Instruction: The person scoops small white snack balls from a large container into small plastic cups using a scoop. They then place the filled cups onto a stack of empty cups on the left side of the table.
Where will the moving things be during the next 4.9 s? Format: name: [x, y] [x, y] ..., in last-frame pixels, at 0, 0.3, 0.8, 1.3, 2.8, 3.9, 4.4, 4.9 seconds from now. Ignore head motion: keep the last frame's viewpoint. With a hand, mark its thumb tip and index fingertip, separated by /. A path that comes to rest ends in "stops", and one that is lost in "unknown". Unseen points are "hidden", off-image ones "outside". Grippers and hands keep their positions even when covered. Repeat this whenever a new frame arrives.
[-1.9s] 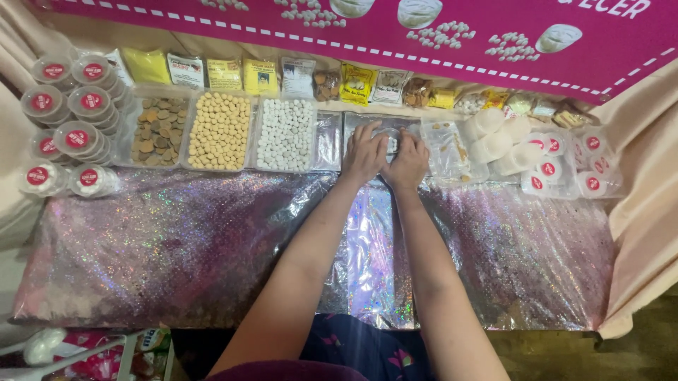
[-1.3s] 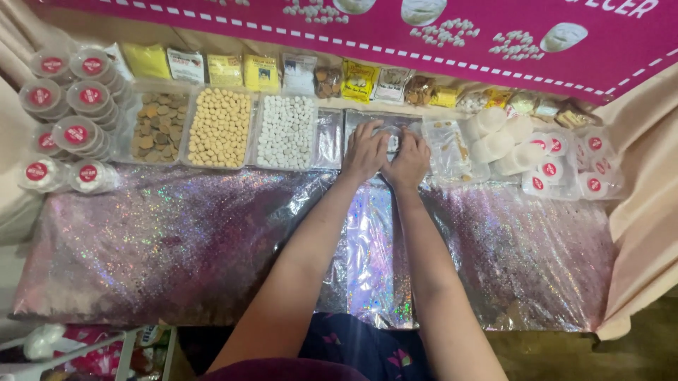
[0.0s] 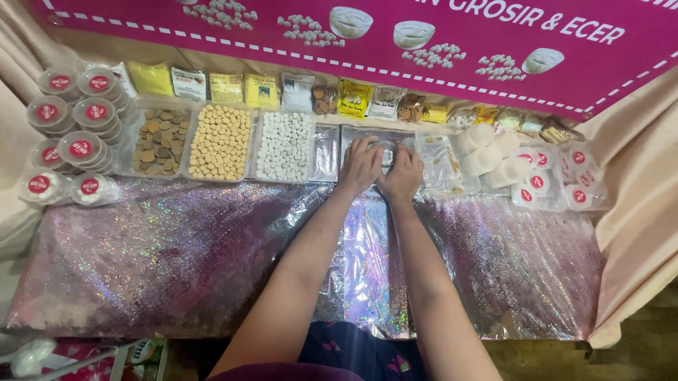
left hand: [381, 149]/[382, 151] [381, 150]/[383, 139] [326, 125]/[333, 107] [297, 137]/[302, 131] [376, 150]/[378, 145] [373, 158]/[372, 161] [379, 156]/[374, 159] [380, 158]/[375, 157]

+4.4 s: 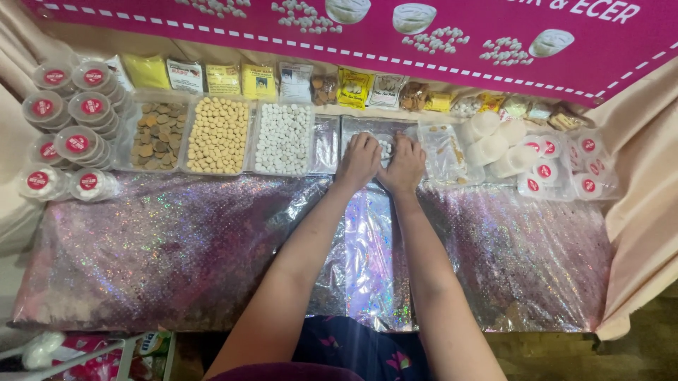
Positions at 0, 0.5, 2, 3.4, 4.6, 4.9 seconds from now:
left hand: [381, 148]/[376, 150] [382, 149]/[377, 149] [381, 148]/[376, 125] [294, 130]/[300, 123] [387, 143]/[388, 139] [384, 142]/[381, 144]

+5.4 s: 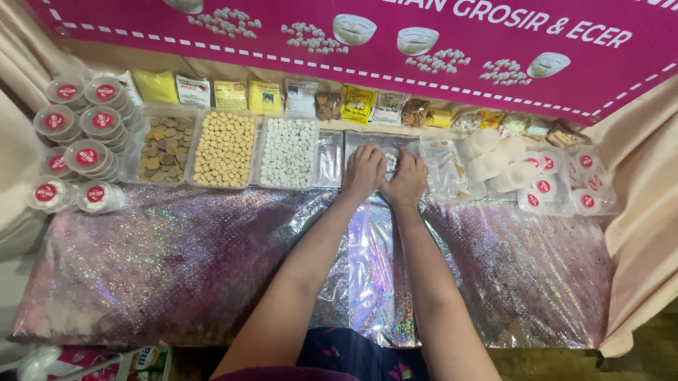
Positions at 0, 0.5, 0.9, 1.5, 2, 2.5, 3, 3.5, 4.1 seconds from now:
left hand: [387, 159]/[382, 162] [386, 159]/[382, 162] [386, 159]/[383, 160] [387, 159]/[383, 160] [387, 159]/[382, 160] [389, 162]/[386, 147] [305, 143]/[312, 133] stops

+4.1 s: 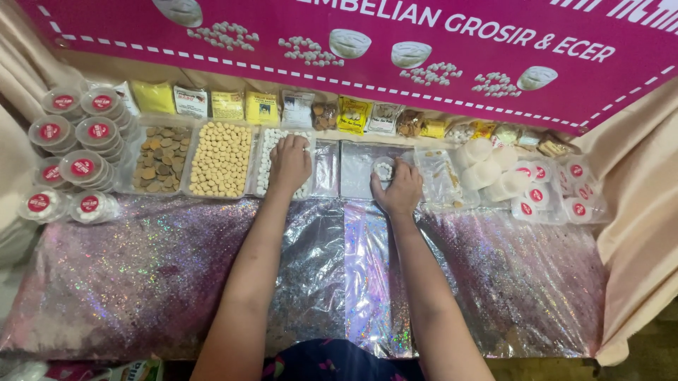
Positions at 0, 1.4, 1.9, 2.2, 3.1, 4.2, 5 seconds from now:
left hand: [307, 154]/[308, 148] [392, 162]/[387, 158] [389, 170]/[388, 168] [388, 172]/[384, 171] [385, 164]/[384, 170] stops

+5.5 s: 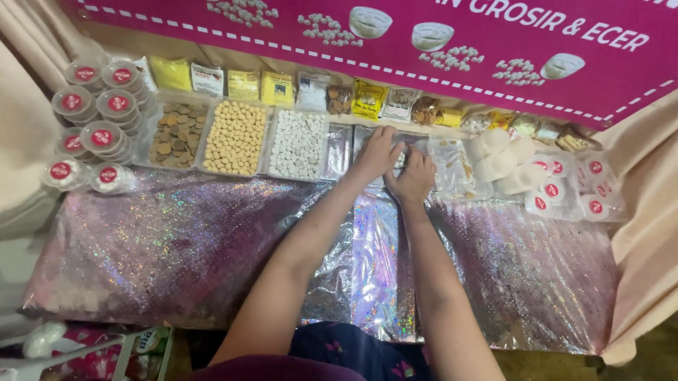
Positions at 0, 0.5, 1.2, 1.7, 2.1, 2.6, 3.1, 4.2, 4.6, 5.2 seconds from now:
small clear plastic cup: [399, 158] [396, 155] [391, 149] stops
left hand: [404, 146]/[398, 137] [311, 125]/[312, 118] [312, 129]/[311, 129] [328, 126]/[321, 122] [385, 141]/[383, 139] stops
right hand: [390, 167]/[408, 148] [386, 163]/[410, 149] [378, 155]/[401, 147] [373, 153]/[397, 142] [380, 155]/[397, 134] stops

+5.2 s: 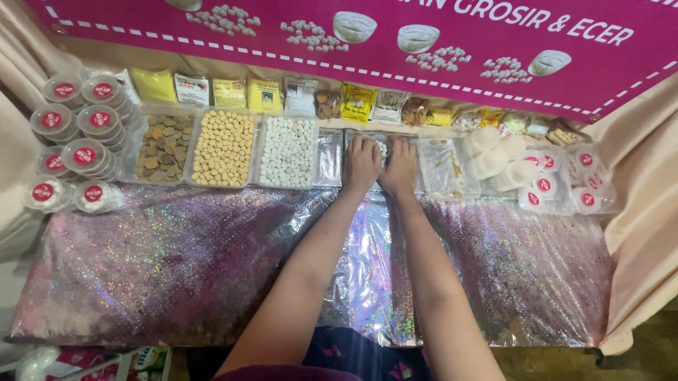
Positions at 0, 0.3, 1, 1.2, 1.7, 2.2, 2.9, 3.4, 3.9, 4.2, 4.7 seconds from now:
pinch of small white balls: hidden hidden hidden hidden hidden hidden hidden hidden [302, 124] [362, 134] [376, 155]
left hand: [376, 145]/[374, 147] [375, 145]/[375, 146] [377, 148]/[370, 132] [371, 139]/[369, 128] [311, 134]/[312, 121] [308, 139]/[306, 130] [300, 142]/[304, 134] [297, 137]/[303, 131] [306, 119]/[304, 107] [368, 132]/[369, 125] [382, 156]/[383, 145]

